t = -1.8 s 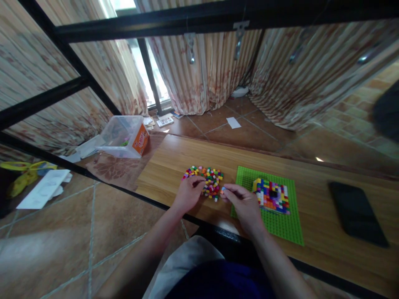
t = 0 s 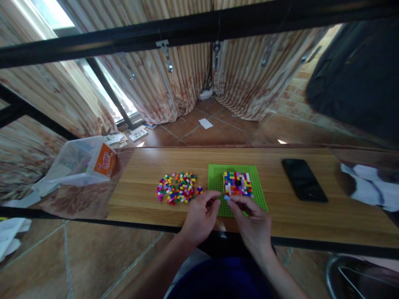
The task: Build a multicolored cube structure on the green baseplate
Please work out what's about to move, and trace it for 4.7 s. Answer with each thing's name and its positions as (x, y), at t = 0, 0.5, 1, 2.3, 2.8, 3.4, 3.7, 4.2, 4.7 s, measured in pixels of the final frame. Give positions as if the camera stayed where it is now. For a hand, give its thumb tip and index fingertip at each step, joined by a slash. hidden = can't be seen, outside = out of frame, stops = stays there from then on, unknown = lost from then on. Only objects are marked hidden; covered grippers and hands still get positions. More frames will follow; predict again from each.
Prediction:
light blue brick: (227, 199) (234, 195) (235, 193) hidden hidden hidden hidden hidden hidden
red brick: hidden hidden hidden hidden hidden (220, 195) (223, 197) (235, 182) (233, 182)
left hand: (219, 201)/(224, 197) (230, 199)/(236, 193) (235, 197)/(241, 189) (238, 206)/(237, 183) (231, 199)/(231, 190) (223, 194)/(221, 188) (225, 197)/(225, 191) (221, 199)/(222, 197) (214, 199)/(215, 197)
right hand: (229, 201)/(229, 199) (237, 198)/(235, 196) (238, 198)/(235, 188) (235, 183)/(232, 181) (236, 183)/(232, 183) (230, 196)/(225, 189) (225, 201)/(220, 194) (237, 182)/(233, 180) (233, 183)/(230, 184)

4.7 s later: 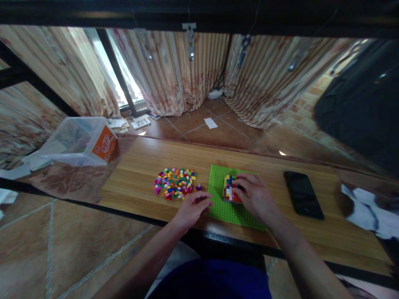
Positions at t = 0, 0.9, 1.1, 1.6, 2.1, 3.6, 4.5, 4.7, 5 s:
pink brick: hidden hidden hidden hidden hidden (265, 257) (198, 205) hidden hidden
left hand: (213, 200)/(213, 199) (195, 212)/(196, 207) (189, 211)/(191, 207) (187, 212)/(191, 209) (186, 211)/(191, 209) (186, 208)/(188, 204) (184, 219)/(191, 216) (185, 218)/(191, 217) (187, 214)/(192, 212)
right hand: (234, 187)/(231, 187) (230, 193)/(225, 188) (208, 198)/(202, 195) (193, 193)/(187, 190) (194, 183)/(189, 183) (268, 269)/(259, 251) (197, 210)/(196, 207) (196, 193)/(192, 195) (198, 189)/(194, 187)

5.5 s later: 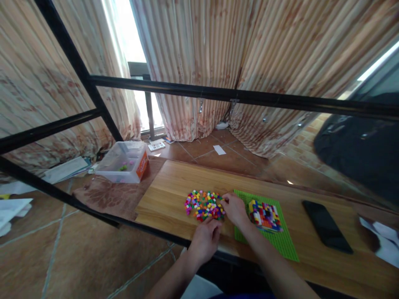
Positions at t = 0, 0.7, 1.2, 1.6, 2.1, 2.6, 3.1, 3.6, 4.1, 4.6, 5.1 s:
white brick: hidden (271, 202) (262, 205) (262, 206) (262, 207) hidden hidden hidden hidden hidden hidden
left hand: (219, 229)/(224, 231) (221, 226)/(224, 228) (221, 225)/(224, 226) (222, 226)/(224, 226) (221, 226)/(224, 226) (221, 225)/(225, 228) (194, 207)/(197, 205) (197, 197)/(198, 198) (197, 199)/(198, 198) (199, 198)/(202, 199) (252, 197)/(256, 198)
right hand: (224, 200)/(221, 202) (274, 206)/(267, 203) (266, 207)/(261, 208) (267, 207)/(260, 209) (266, 207)/(258, 209) (278, 208)/(269, 204) (298, 237)/(292, 232) (296, 237)/(289, 232) (297, 235)/(289, 231) stops

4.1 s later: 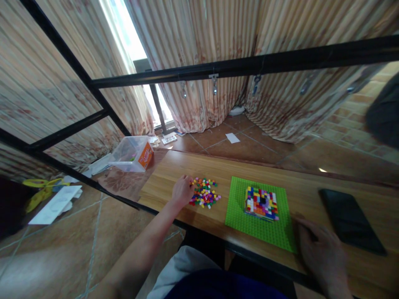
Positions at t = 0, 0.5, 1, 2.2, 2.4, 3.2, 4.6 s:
orange brick: hidden hidden (247, 182) (257, 187) (257, 187) hidden hidden
left hand: (192, 186)/(193, 185) (193, 185)/(196, 187) (244, 184)/(249, 185) (255, 191)/(258, 188) (255, 191)/(258, 189) (199, 191)/(205, 191) (202, 188)/(207, 186)

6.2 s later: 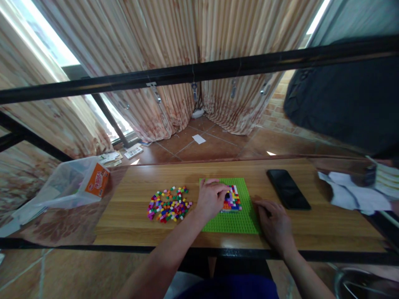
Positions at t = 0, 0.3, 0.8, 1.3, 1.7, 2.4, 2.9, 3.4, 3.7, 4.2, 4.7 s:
yellow brick: (228, 190) (227, 192) (226, 201) (233, 199) hidden hidden hidden hidden hidden hidden hidden
left hand: (227, 190)/(232, 192) (225, 191)/(230, 192) (224, 201)/(228, 202) (232, 201)/(237, 203) (230, 200)/(234, 202) (221, 199)/(225, 200) (219, 201)/(223, 199) (223, 195)/(219, 186) (224, 197)/(220, 187) (216, 198)/(212, 189) (182, 195)/(185, 193)

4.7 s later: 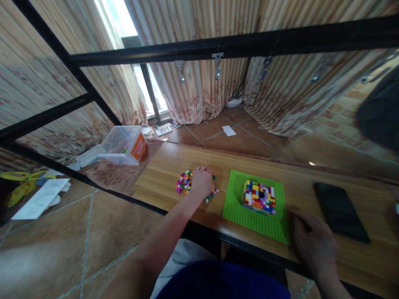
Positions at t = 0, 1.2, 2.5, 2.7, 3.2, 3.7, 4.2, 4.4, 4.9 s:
left hand: (209, 179)/(213, 178) (257, 199)/(258, 202) (254, 196)/(257, 198) (244, 195)/(249, 197) (192, 182)/(196, 183) (208, 176)/(206, 175) (202, 173)/(204, 174) (202, 175)/(202, 175) (197, 176)/(197, 177)

